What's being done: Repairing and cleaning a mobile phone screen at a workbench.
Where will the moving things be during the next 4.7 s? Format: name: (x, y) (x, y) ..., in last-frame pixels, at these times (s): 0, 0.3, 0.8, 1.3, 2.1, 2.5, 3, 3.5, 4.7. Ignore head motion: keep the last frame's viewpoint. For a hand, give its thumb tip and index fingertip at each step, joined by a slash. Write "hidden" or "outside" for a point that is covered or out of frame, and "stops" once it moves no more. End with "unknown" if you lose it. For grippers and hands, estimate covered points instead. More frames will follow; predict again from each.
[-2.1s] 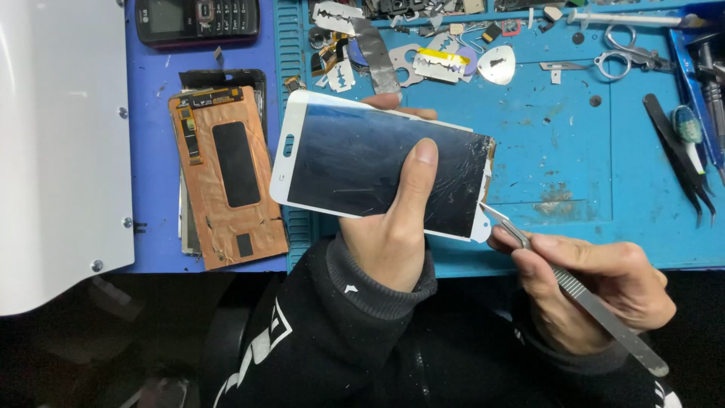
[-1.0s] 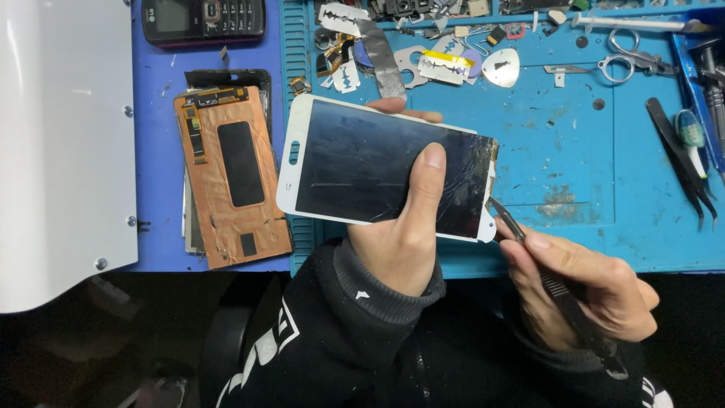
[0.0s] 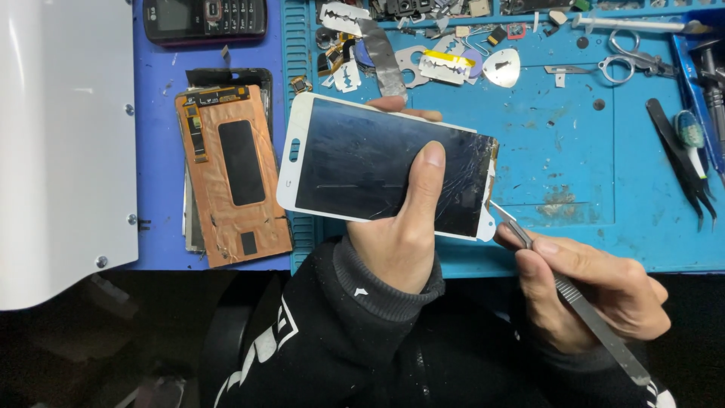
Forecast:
cracked white phone screen: (387, 167) (387, 167) (388, 167) (387, 166) (389, 166) (388, 165) (389, 165) (396, 154) (398, 169)
metal scalpel: (570, 292) (566, 294) (566, 294) (567, 294) (560, 286) (560, 294) (553, 293) (521, 253) (577, 282)
left hand: (436, 155)/(402, 108) (434, 154)/(403, 107) (432, 153)/(403, 106) (437, 154)/(400, 104) (434, 154)/(404, 110) (435, 153)/(399, 103) (438, 153)/(400, 101) (437, 138)/(407, 88) (444, 156)/(416, 107)
right hand: (521, 259)/(556, 248) (514, 256)/(551, 251) (520, 262)/(551, 252) (523, 255)/(552, 251) (517, 257)/(553, 249) (518, 257)/(539, 245) (512, 256)/(540, 245) (490, 241)/(517, 225) (532, 258)/(569, 245)

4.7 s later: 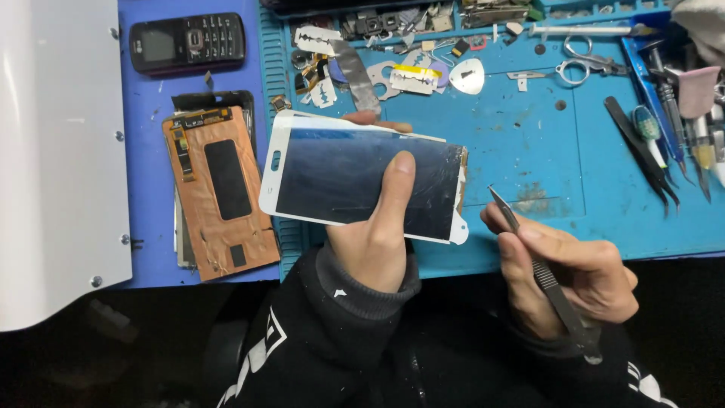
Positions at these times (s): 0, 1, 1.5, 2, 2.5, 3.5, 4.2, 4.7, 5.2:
cracked white phone screen: (365, 178) (365, 182) (370, 181) (420, 180) (507, 166) (469, 227) (459, 211) stops
metal scalpel: (544, 273) (577, 252) (528, 219) (586, 194) outside (600, 93) (633, 120) (621, 138) (616, 137)
left hand: (403, 163)/(375, 124) (408, 168)/(370, 123) (410, 169)/(382, 123) (482, 218)/(472, 120) (474, 202)/(475, 147) (464, 198)/(479, 161) (457, 190)/(474, 151) (458, 185)/(473, 144) (456, 187)/(467, 145)
right hand: (501, 254)/(533, 238) (539, 226)/(577, 191) (470, 227)/(478, 162) (522, 200)/(529, 134) (646, 153)/(654, 79) (546, 135)/outside (621, 105)/(599, 110) (593, 130)/(594, 130) (573, 123)/(593, 109)

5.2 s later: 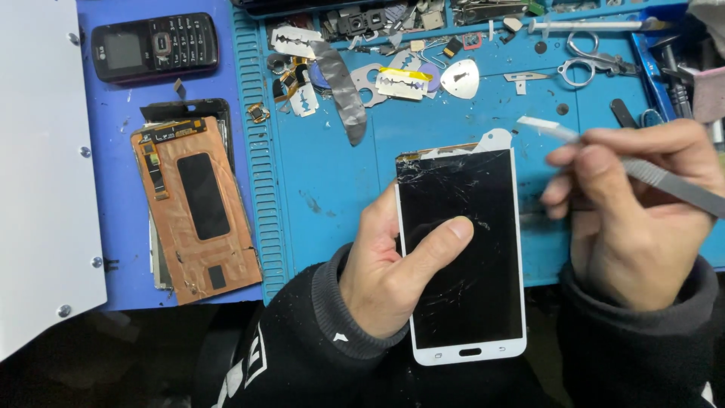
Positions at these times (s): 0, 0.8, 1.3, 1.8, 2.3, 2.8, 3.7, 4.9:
cracked white phone screen: (461, 253) (459, 249) (460, 253) (461, 253) (463, 259) (476, 265) (482, 265) (487, 272)
metal scalpel: (637, 169) (624, 175) (614, 177) (617, 175) (619, 200) (664, 106) (517, 67) (499, 75)
left hand: (460, 232)/(473, 183) (460, 229)/(472, 195) (459, 233)/(475, 192) (458, 232)/(472, 194) (464, 238)/(480, 194) (477, 245)/(492, 211) (484, 246)/(499, 215) (490, 246)/(510, 213)
right hand: (589, 151)/(612, 135) (601, 176)/(601, 141) (565, 167)/(563, 157) (572, 164)/(570, 149) (553, 169)/(556, 131) (687, 86)/(616, 104) (511, 75)/(489, 37) (488, 101)/(470, 68)

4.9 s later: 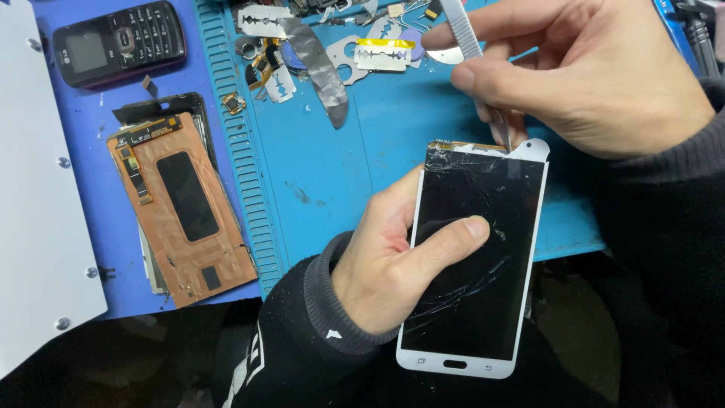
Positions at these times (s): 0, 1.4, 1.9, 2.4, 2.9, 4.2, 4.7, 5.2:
metal scalpel: (468, 43) (467, 40) (465, 33) (467, 29) (460, 30) (480, 22) (488, 16) (485, 17)
left hand: (473, 231)/(492, 192) (472, 232)/(491, 191) (472, 230)/(491, 190) (471, 227)/(489, 192) (472, 230)/(492, 186) (468, 229)/(486, 185) (466, 226)/(478, 182) (464, 225)/(475, 179)
right hand: (459, 74)/(437, 40) (461, 77)/(434, 42) (457, 72)/(429, 33) (459, 70)/(433, 33) (462, 69)/(429, 41) (479, 60)/(463, 37) (478, 45)/(466, 24) (478, 51)/(469, 34)

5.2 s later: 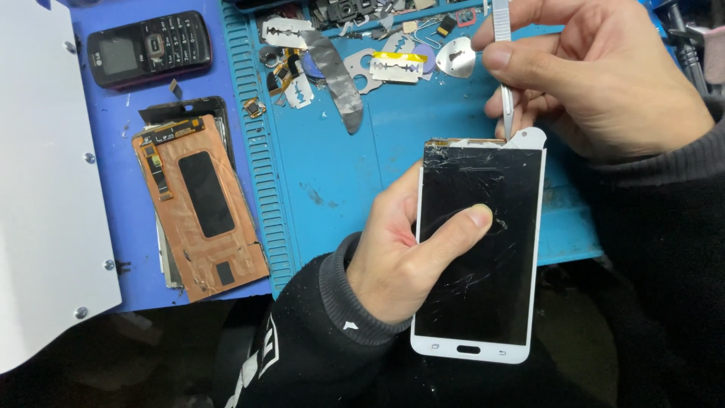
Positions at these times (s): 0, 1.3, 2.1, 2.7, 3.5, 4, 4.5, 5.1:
metal scalpel: (502, 29) (489, 36) (487, 34) (477, 40) (466, 44) (462, 51) (480, 38) (491, 36)
left hand: (477, 222)/(489, 179) (478, 222)/(490, 178) (479, 222)/(494, 177) (483, 226)/(500, 174) (484, 221)/(503, 183) (484, 222)/(503, 184) (480, 221)/(495, 185) (482, 224)/(497, 177)
right hand: (494, 60)/(485, 45) (485, 71)/(474, 50) (484, 73)/(470, 52) (478, 75)/(451, 55) (474, 82)/(441, 66) (474, 90)/(439, 75) (484, 71)/(453, 54) (491, 65)/(474, 54)

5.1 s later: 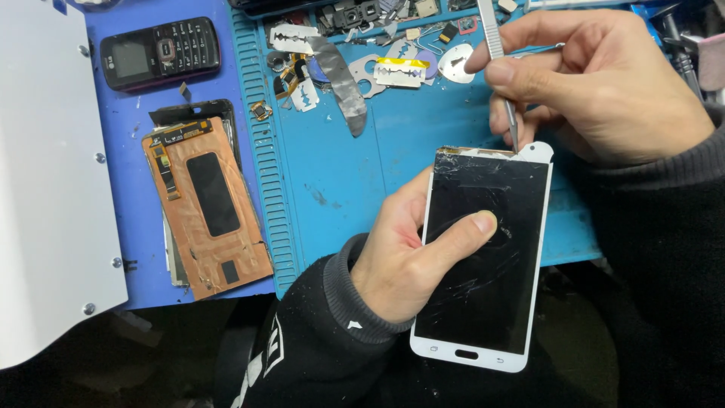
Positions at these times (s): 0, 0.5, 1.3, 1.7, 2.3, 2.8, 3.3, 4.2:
metal scalpel: (494, 45) (492, 46) (479, 51) (478, 50) (485, 48) (483, 47) (494, 46) (497, 47)
right hand: (493, 73)/(477, 62) (490, 74)/(471, 63) (484, 89)/(463, 81) (483, 90)/(465, 81) (486, 85)/(469, 75) (488, 73)/(469, 83) (497, 62)/(480, 68) (497, 73)/(484, 67)

